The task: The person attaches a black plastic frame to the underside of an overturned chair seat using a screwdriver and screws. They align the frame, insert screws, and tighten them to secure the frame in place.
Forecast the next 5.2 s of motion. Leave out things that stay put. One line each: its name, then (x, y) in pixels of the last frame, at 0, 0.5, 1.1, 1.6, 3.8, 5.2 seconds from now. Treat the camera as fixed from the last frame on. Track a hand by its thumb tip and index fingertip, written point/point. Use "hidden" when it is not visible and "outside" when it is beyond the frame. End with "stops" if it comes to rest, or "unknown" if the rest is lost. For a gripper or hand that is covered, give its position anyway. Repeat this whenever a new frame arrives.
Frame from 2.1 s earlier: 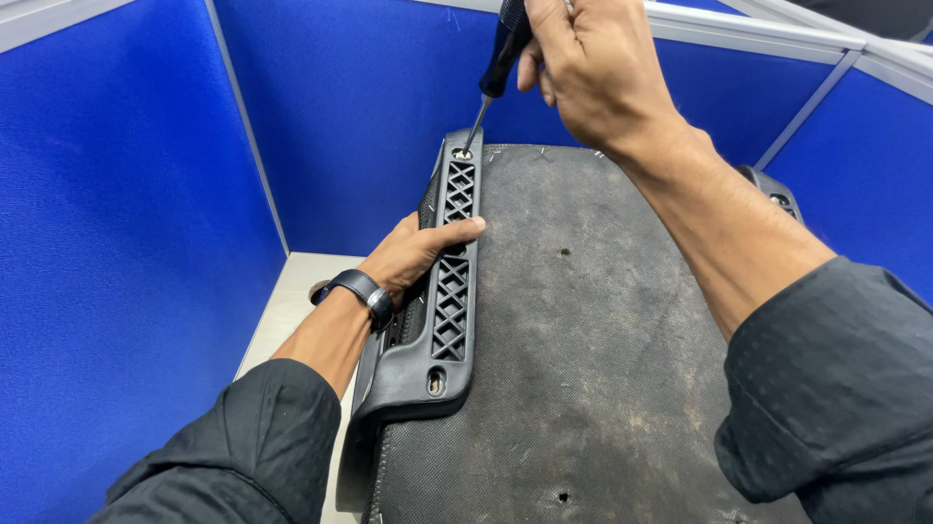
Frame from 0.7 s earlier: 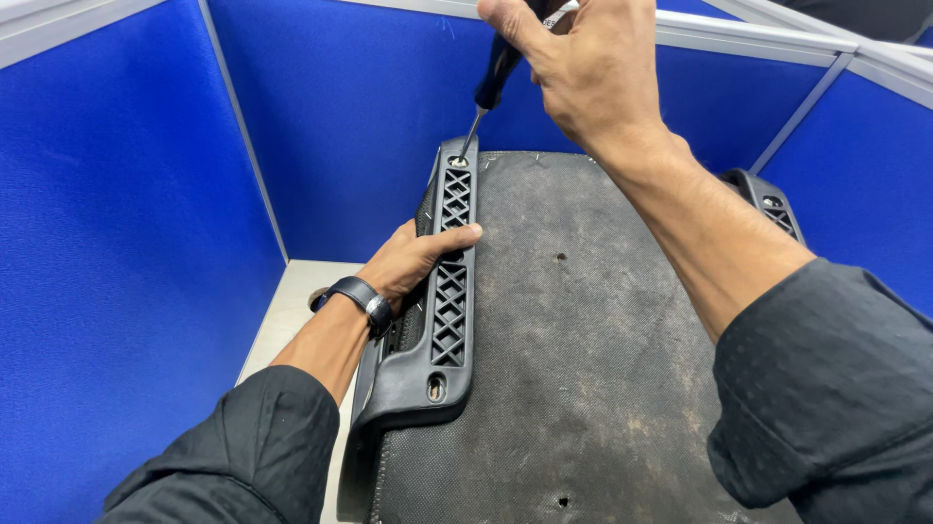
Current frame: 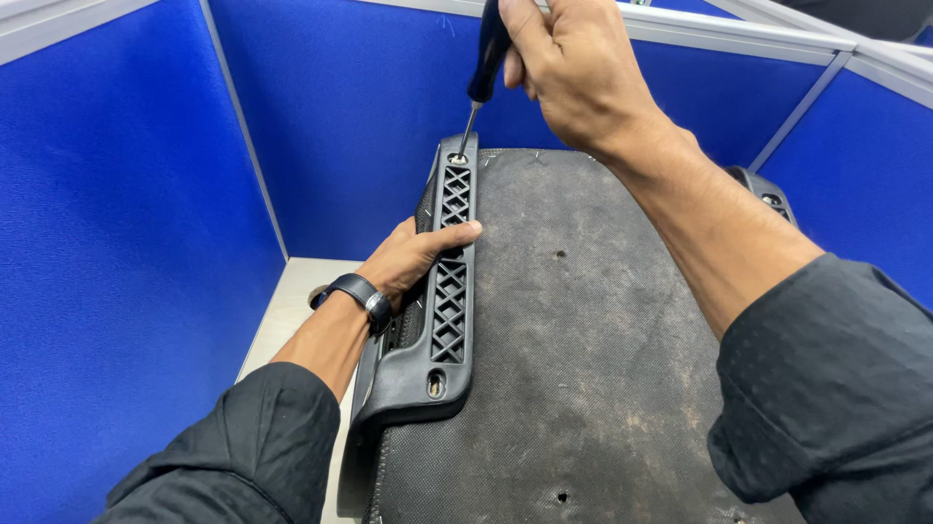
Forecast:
black-handled screwdriver: (483, 83) (494, 84) (487, 84) (485, 84) (490, 64) (492, 76)
right hand: outside/(500, 41) outside/(496, 17) outside/(508, 34) (473, 2)/(489, 12) (548, 11)/(546, 25) (545, 33)/(540, 45)

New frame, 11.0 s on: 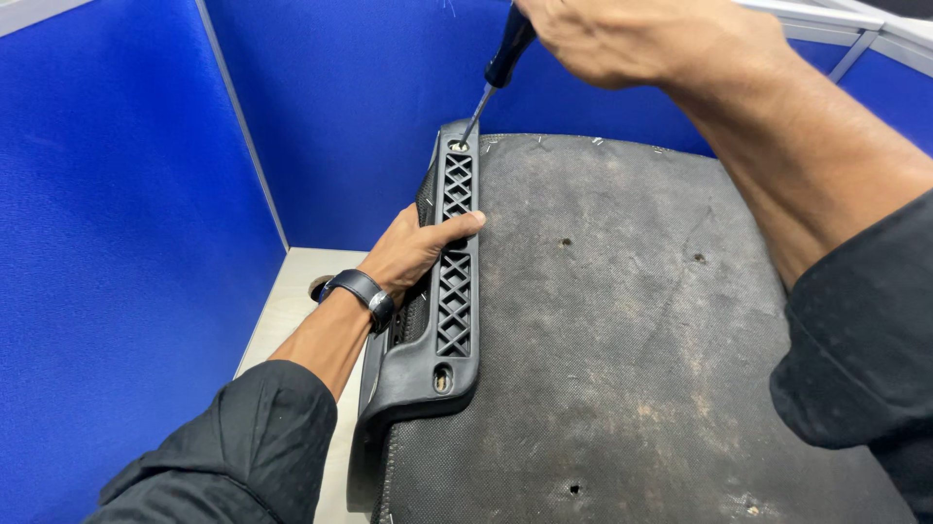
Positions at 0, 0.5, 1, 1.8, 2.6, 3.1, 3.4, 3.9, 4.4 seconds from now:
black-handled screwdriver: hidden hidden (537, 52) (481, 194) (489, 189) (491, 210) (514, 192) (507, 202) (495, 196)
black plastic lattice armrest frame: (455, 278) (454, 280) (452, 269) (462, 265) (472, 252) (478, 249) stops
left hand: (480, 221)/(469, 216) (483, 221)/(470, 210) (478, 212)/(471, 220) (478, 215)/(474, 230) (468, 264)/(479, 297) (476, 262)/(479, 289) (471, 261)/(472, 282) (476, 263)/(472, 290) (480, 263)/(476, 282)

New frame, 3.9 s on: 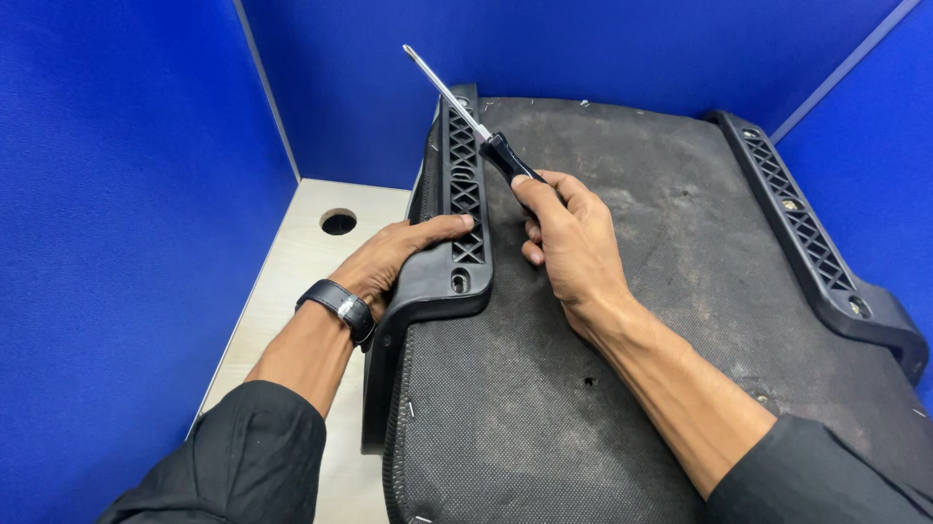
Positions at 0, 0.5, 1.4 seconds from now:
black-handled screwdriver: (500, 151) (486, 144) (484, 140)
right hand: (527, 179)/(516, 185) (503, 173)/(506, 180) (483, 183)/(508, 179)

